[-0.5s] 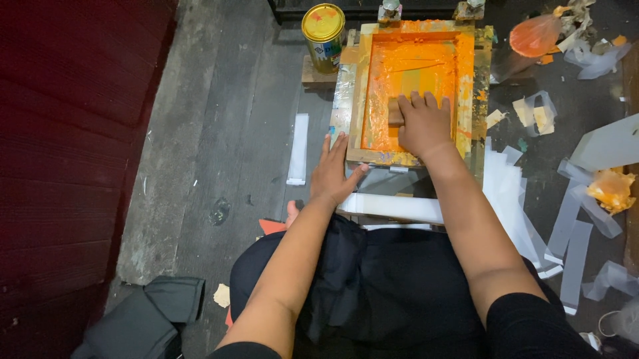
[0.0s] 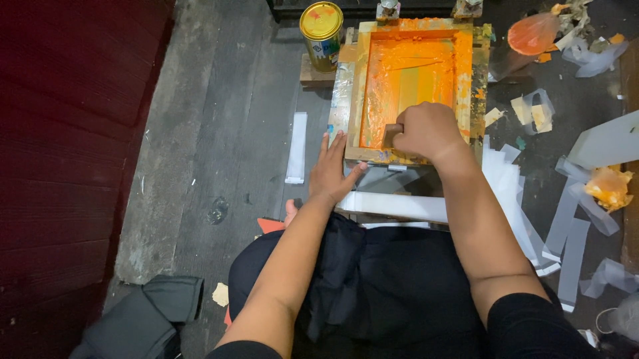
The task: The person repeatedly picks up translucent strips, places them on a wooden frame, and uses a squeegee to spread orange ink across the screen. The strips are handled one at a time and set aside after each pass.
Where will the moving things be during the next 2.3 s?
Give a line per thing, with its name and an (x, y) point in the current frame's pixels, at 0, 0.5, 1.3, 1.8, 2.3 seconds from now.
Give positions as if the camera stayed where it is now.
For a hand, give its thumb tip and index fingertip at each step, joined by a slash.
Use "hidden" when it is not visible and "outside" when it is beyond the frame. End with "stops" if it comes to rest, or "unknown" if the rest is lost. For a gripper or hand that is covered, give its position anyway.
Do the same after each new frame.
wooden squeegee: (411, 135) (415, 101) (406, 126) (409, 116) (406, 135)
right hand: (401, 134)/(408, 142) (410, 110)/(402, 94) (401, 133)/(402, 138) (402, 125)/(391, 98) (402, 145)/(386, 124)

